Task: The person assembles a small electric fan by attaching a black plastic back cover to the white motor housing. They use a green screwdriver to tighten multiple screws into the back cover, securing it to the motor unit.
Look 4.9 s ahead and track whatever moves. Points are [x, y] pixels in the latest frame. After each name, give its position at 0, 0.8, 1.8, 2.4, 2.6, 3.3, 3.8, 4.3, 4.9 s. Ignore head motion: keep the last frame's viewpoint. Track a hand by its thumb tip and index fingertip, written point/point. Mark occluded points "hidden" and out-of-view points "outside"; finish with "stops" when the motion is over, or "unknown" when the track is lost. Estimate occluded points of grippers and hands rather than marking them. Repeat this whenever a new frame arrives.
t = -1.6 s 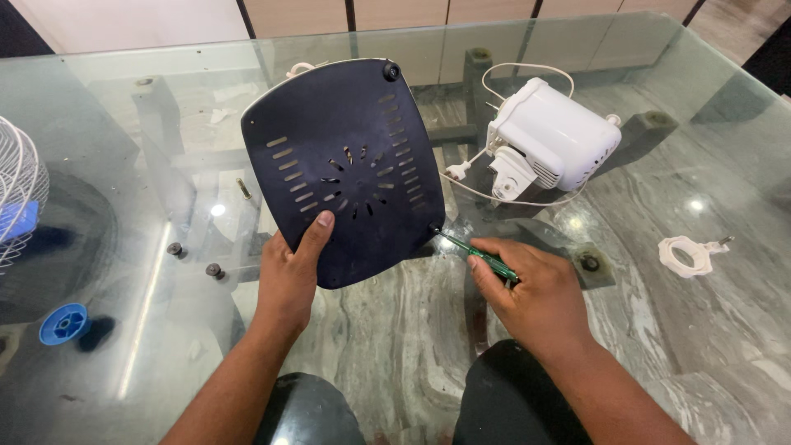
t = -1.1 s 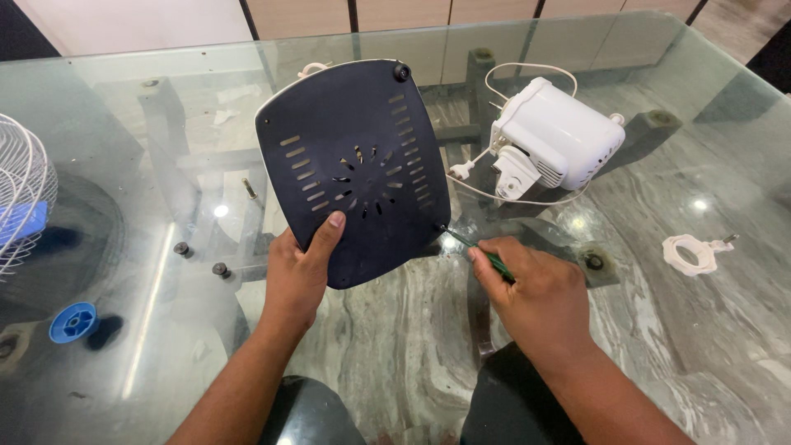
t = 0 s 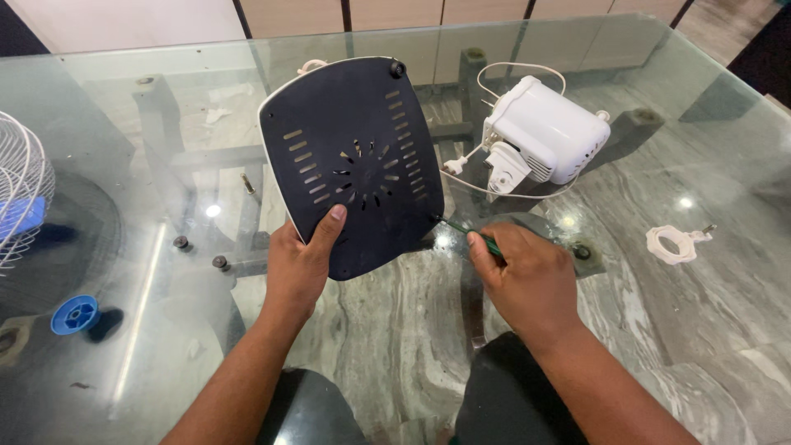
left hand: [340, 209]/[344, 211] [339, 209]/[343, 210] [344, 211]/[346, 215] [344, 211]/[345, 215] [345, 209]/[345, 212] [346, 210]/[349, 216] [353, 216]/[349, 215] [351, 214]/[348, 208] [346, 224]/[346, 218]

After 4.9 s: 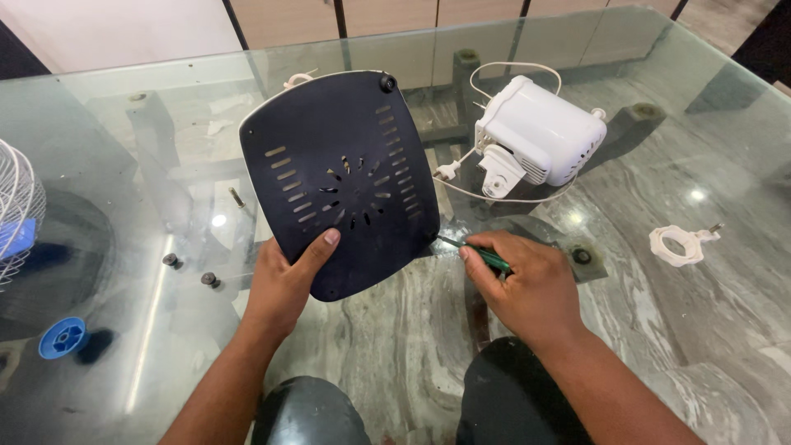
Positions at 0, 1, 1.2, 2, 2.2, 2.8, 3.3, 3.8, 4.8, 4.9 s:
fan base with black vented cover: [342, 184] [342, 183] [344, 181] [338, 183] [337, 182] [340, 182] [338, 181] [341, 181] [362, 179] [362, 177]
green screwdriver: [478, 252] [471, 252] [466, 254] [467, 254] [462, 251] [474, 252] [472, 253] [476, 252] [491, 231] [488, 231]
left hand: [333, 237]/[334, 229] [343, 256]/[341, 229] [342, 259]/[340, 229] [342, 267]/[335, 235] [342, 278]/[334, 234] [338, 285]/[337, 238] [338, 281]/[340, 244] [338, 282]/[338, 240] [352, 266]/[353, 246] [349, 264]/[351, 245]
right hand: [465, 254]/[471, 241] [462, 261]/[469, 244] [460, 264]/[462, 246] [459, 264]/[463, 246] [460, 264]/[459, 243] [461, 250]/[468, 244] [460, 256]/[469, 245] [459, 249]/[465, 244] [481, 235]/[475, 214] [478, 238]/[468, 220]

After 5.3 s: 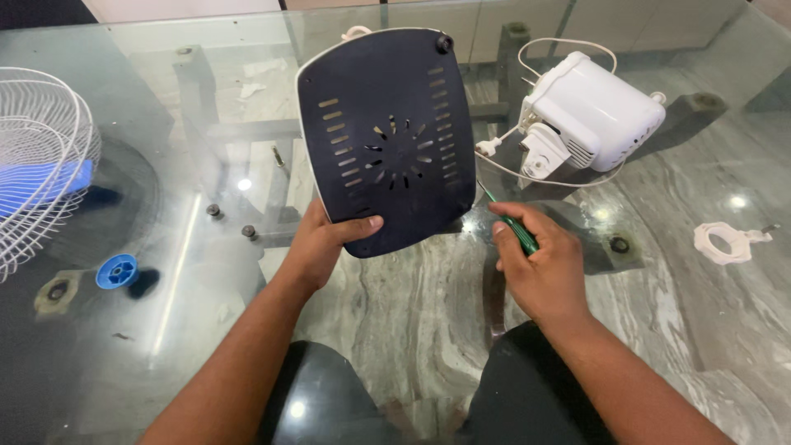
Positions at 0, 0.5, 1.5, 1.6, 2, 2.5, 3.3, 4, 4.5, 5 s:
green screwdriver: [510, 221] [516, 232] [511, 234] [511, 235] [508, 232] [506, 232] [512, 219] [460, 206] [412, 210] [411, 199]
black rubber foot with screw: [248, 231] [248, 231] [248, 231] [248, 231] [248, 231] [248, 231] hidden hidden [385, 241] [398, 249]
left hand: [376, 225]/[373, 191] [377, 225]/[380, 195] [369, 214]/[370, 182] [368, 215]/[370, 181] [366, 221]/[369, 183] [362, 229]/[371, 189] [257, 219]/[255, 202] [263, 208]/[263, 201] [371, 244]/[379, 237] [388, 244]/[396, 241]
right hand: [497, 225]/[492, 207] [501, 224]/[494, 219] [496, 233]/[499, 222] [496, 233]/[497, 223] [495, 228]/[496, 222] [499, 217]/[491, 237] [514, 213]/[508, 217] [466, 244]/[456, 219] [388, 268]/[390, 230] [398, 256]/[394, 231]

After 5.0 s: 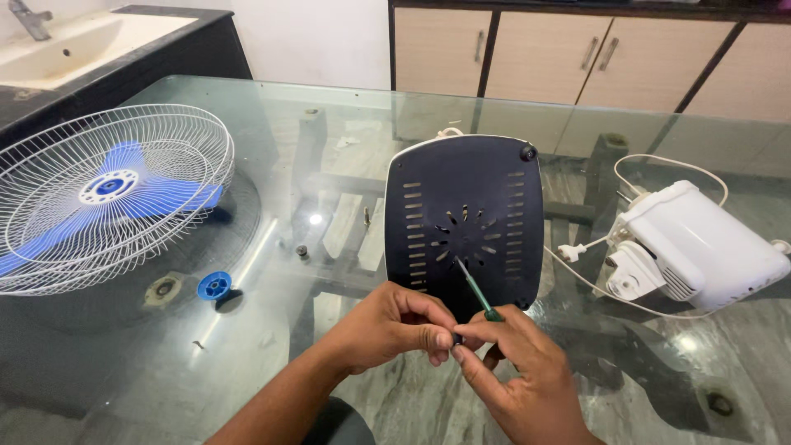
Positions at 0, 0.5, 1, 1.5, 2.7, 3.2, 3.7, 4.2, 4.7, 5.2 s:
fan base with black vented cover: [465, 226] [465, 226] [465, 226] [465, 226] [483, 238] [482, 242] [484, 245] [496, 262] [503, 271] [492, 276]
green screwdriver: [482, 299] [508, 307] [488, 316] [473, 315] [475, 110] [506, 114] [513, 114] [524, 121] [529, 123] [526, 140]
black rubber foot with screw: [456, 339] [470, 325] [466, 351] [449, 358] [451, 168] [480, 166] [489, 168] [504, 176] [499, 175] [471, 187]
left hand: [451, 339]/[458, 336] [450, 336]/[462, 323] [455, 341]/[460, 343] [453, 349]/[452, 354] [438, 186]/[439, 168] [456, 193]/[452, 172] [471, 195]/[467, 168] [482, 206]/[478, 178] [476, 214]/[479, 189] [467, 200]/[494, 172]
right hand: [458, 353]/[458, 327] [473, 343]/[482, 329] [465, 362]/[468, 347] [452, 369]/[455, 352] [455, 179]/[456, 159] [487, 175]/[489, 154] [495, 180]/[496, 152] [500, 187]/[512, 162] [500, 183]/[503, 155] [488, 190]/[502, 165]

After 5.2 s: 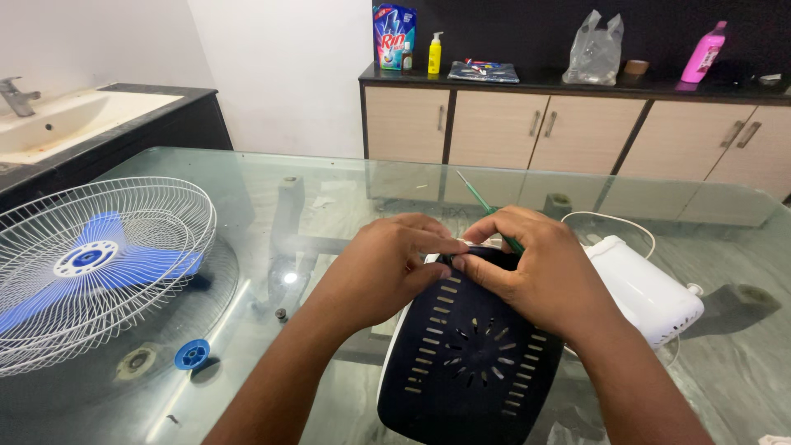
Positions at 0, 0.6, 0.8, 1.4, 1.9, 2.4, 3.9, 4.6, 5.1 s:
green screwdriver: [493, 219] [518, 281] [524, 281] [511, 288] [507, 284] [507, 276] [495, 272] [492, 266] [466, 257]
left hand: [443, 276]/[467, 249] [447, 277]/[456, 256] [447, 277]/[456, 254] [450, 277]/[459, 256] [448, 278]/[456, 259] [451, 274]/[460, 252] [449, 270]/[450, 247] stops
right hand: [462, 265]/[474, 240] [516, 300]/[531, 282] [515, 295]/[525, 272] [499, 303]/[515, 284] [501, 302]/[518, 284] [482, 281]/[503, 257] [500, 305]/[509, 272] [490, 290]/[509, 255] [476, 276]/[490, 254]

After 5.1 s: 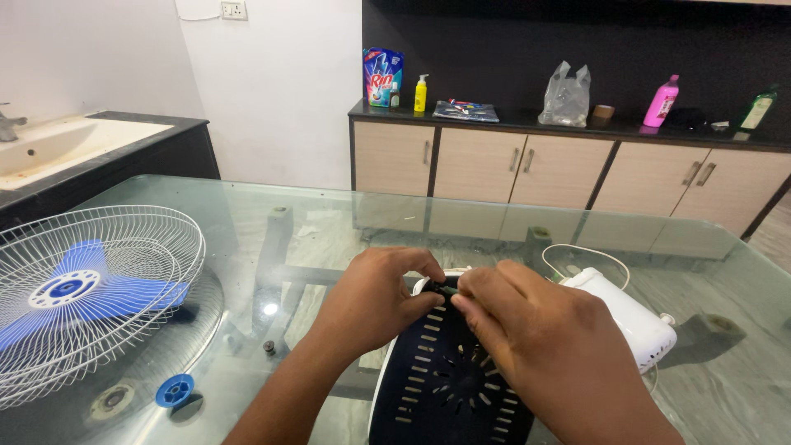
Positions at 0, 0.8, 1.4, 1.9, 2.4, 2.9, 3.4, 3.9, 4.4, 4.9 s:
green screwdriver: [452, 292] [475, 297] [478, 293] [476, 300] [485, 306] [481, 305] [478, 304] [477, 302] [474, 297] [474, 295]
right hand: [462, 310]/[474, 289] [478, 317]/[485, 288] [469, 306]/[478, 275] [477, 319]/[492, 309] [477, 320]/[500, 317] [471, 319]/[492, 315] [473, 326]/[490, 307] [468, 321]/[488, 288] [462, 311]/[483, 286] [463, 307]/[481, 293]

